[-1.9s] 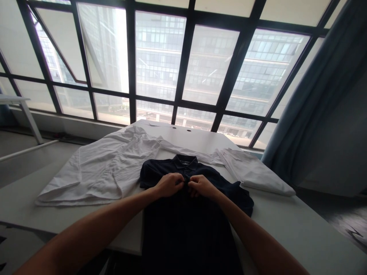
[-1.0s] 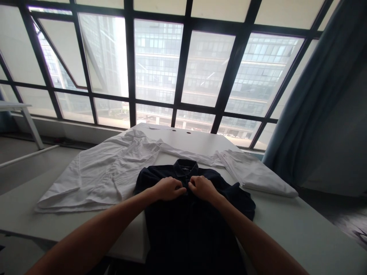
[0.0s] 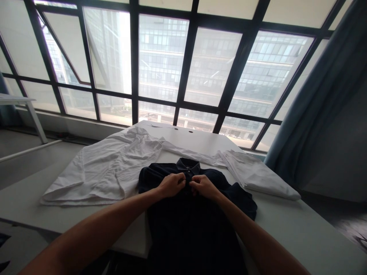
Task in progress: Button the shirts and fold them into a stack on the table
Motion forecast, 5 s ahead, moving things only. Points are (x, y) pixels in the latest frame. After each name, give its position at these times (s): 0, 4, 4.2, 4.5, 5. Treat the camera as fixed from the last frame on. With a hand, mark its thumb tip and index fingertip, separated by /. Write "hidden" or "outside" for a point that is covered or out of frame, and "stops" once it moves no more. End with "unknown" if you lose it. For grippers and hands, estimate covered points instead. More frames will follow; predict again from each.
dark navy shirt: (194, 219) (117, 161) stops
white long-sleeved shirt: (261, 176) (258, 172) (260, 171) (255, 155) (195, 184)
left hand: (185, 181)/(185, 183) (152, 155)/(146, 152) (152, 155)/(146, 152) (152, 154)/(147, 152) (162, 151)/(161, 149)
right hand: (189, 184)/(192, 188) (232, 166)/(231, 167) (235, 165)/(234, 168) (266, 144)/(265, 147) (232, 177)/(224, 176)

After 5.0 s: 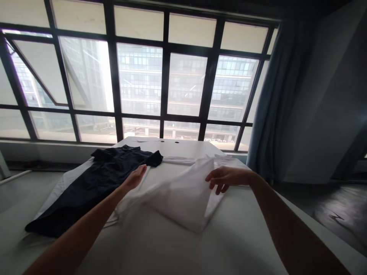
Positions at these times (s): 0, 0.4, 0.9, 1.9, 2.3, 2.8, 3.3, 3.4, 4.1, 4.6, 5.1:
white long-sleeved shirt: (178, 195) (177, 208) (179, 215) (178, 220) (177, 220) (184, 221) (182, 225) (181, 223) (179, 217) stops
left hand: (146, 167)/(146, 165) (167, 214)/(170, 205) (154, 182)/(164, 182) (150, 208)/(154, 196) (159, 230)/(168, 213) (163, 215)/(164, 215) (95, 148)/(100, 149) (75, 150)/(75, 150) (173, 201)/(175, 201) (177, 187)/(173, 193) (178, 188)/(177, 190)
right hand: (209, 182)/(205, 182) (194, 196)/(191, 183) (198, 191)/(192, 198) (197, 203)/(192, 193) (183, 226)/(183, 220) (212, 171)/(213, 173) (241, 165)/(249, 162) (224, 168)/(229, 163) (176, 194)/(179, 191) (179, 186)/(179, 191) (179, 186)/(180, 190)

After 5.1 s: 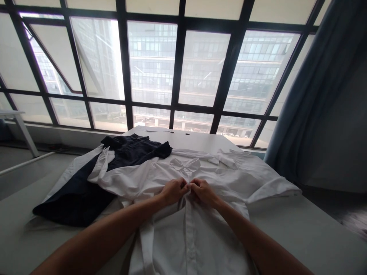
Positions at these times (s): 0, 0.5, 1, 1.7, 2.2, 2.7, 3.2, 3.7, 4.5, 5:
white long-sleeved shirt: (189, 218) (190, 219) (192, 220) (191, 228) (189, 230) (190, 230) (190, 230) (191, 238) (196, 236) (112, 211)
left hand: (189, 186)/(186, 188) (186, 186)/(185, 187) (179, 174)/(177, 178) (190, 196)/(182, 204) (183, 198)/(182, 199) (189, 202)/(182, 207) (186, 200)/(185, 206) (152, 216)/(153, 215) (134, 143)/(131, 145) unknown
right hand: (189, 185)/(190, 189) (189, 187)/(189, 192) (198, 179)/(196, 182) (185, 198)/(188, 206) (184, 203)/(189, 208) (188, 203)/(191, 207) (190, 205)/(191, 208) (219, 214)/(223, 217) (269, 158)/(272, 158) (201, 217)/(201, 210)

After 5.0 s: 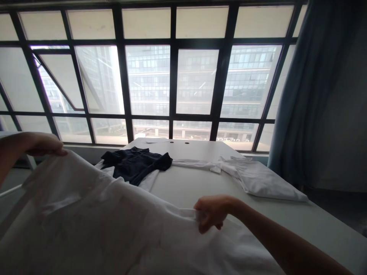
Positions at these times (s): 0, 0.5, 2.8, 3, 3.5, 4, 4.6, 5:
white long-sleeved shirt: (109, 237) (114, 186) (97, 199) stops
white long-sleeved shirt: (261, 180) (261, 180) hidden (196, 240) (204, 243) (204, 240) (208, 243) (206, 244)
right hand: (205, 237)/(204, 228) (172, 169)/(173, 156) (243, 183)/(240, 181) (206, 192)/(203, 188) (232, 207)/(231, 221) (197, 217)/(197, 216) (229, 202)/(225, 197) (209, 211)/(202, 207)

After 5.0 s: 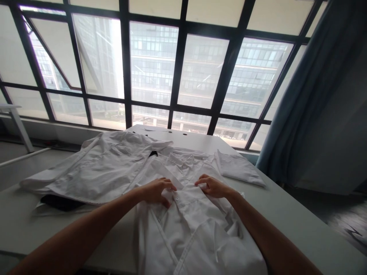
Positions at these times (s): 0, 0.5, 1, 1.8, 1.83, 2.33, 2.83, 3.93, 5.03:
white long-sleeved shirt: (194, 214) (199, 210) (194, 211) (195, 212) (194, 212) (193, 214) (186, 208) (187, 223) (186, 223)
left hand: (170, 210)/(176, 195) (167, 189)/(165, 188) (175, 207)/(182, 206) (106, 136)/(99, 129) (114, 138)/(110, 131) (175, 208)/(176, 203) (170, 164)/(168, 159) (177, 166)/(173, 169) (177, 183)/(180, 182)
right hand: (199, 191)/(193, 187) (222, 168)/(226, 170) (197, 202)/(195, 195) (231, 163)/(231, 161) (223, 165)/(223, 164) (185, 199)/(189, 197) (181, 162)/(186, 169) (189, 178)/(195, 187) (180, 185)/(187, 191)

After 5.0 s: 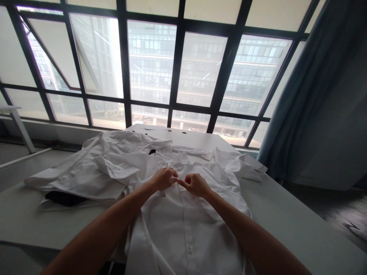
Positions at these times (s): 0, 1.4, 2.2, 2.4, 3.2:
left hand: (176, 180)/(178, 179) (181, 180)/(182, 183) (179, 180)/(180, 184) (183, 182)/(184, 185) (174, 168)/(174, 169)
right hand: (178, 182)/(186, 187) (186, 180)/(187, 184) (185, 181)/(185, 185) (185, 182)/(183, 185) (185, 194)/(190, 200)

